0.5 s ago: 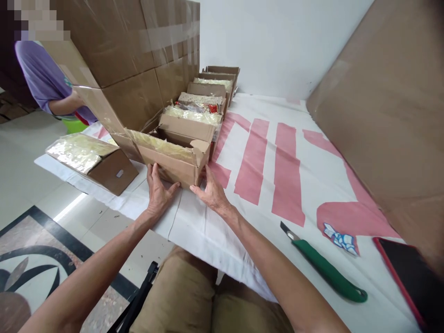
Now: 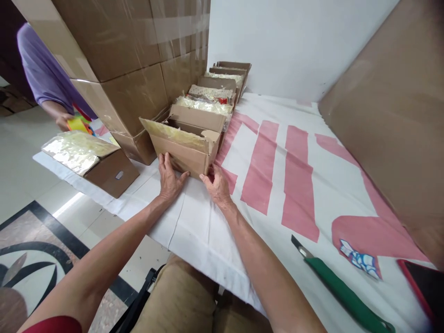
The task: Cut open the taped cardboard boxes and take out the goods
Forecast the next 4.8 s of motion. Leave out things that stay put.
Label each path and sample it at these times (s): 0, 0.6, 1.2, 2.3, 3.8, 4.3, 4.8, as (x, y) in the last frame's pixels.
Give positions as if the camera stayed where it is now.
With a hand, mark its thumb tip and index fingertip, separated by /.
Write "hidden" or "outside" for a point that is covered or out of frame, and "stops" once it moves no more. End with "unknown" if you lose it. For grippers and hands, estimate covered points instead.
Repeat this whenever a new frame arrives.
cardboard box sealed with yellowish tape: (91, 163) (91, 163) (98, 159) (255, 248) (247, 249) (241, 250) (245, 253)
green utility knife: (341, 290) (341, 290) (341, 290) (341, 290) (267, 247) (238, 222) (236, 224)
left hand: (190, 171)/(168, 152) (158, 205)/(145, 181) (59, 138)/(64, 143) (210, 245)/(197, 211) (207, 226)/(214, 193) (207, 227)/(214, 195) (205, 229)/(213, 197)

